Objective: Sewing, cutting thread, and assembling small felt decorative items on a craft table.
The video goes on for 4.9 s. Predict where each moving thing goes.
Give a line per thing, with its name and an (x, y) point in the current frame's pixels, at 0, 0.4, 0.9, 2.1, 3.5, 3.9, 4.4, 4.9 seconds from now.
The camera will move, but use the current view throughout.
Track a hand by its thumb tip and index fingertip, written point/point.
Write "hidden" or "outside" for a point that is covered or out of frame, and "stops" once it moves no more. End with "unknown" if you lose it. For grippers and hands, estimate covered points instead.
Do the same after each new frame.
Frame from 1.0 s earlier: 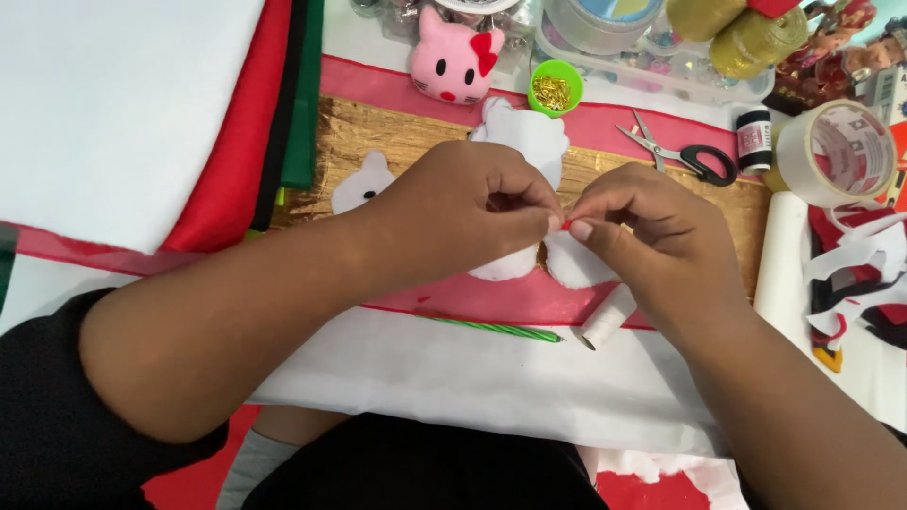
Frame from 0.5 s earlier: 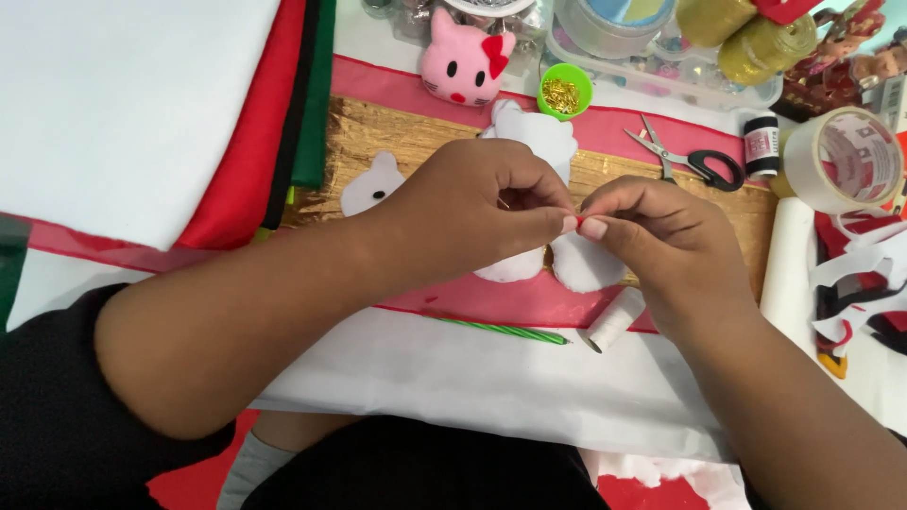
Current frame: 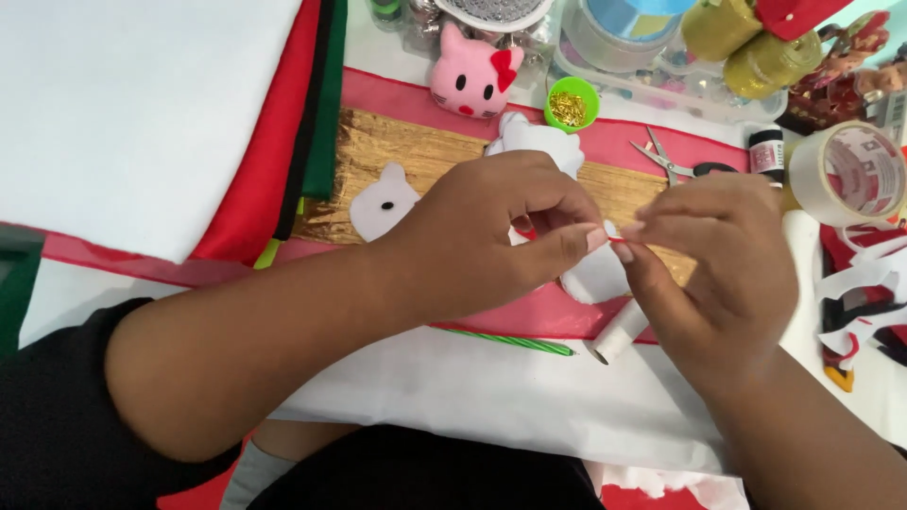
small red felt piece: (614, 239) (624, 263) (618, 259) (590, 242) (592, 250) stops
left hand: (594, 234)/(587, 245) (598, 265)/(604, 275) (602, 261)/(605, 259) (570, 249)/(583, 261) (571, 256)/(576, 264) (576, 258)/(581, 267) stops
right hand: (628, 239)/(640, 235) (658, 258)/(643, 262) (643, 252)/(630, 261) (610, 260)/(600, 243) (605, 253)/(607, 251) (607, 258)/(614, 258) stops

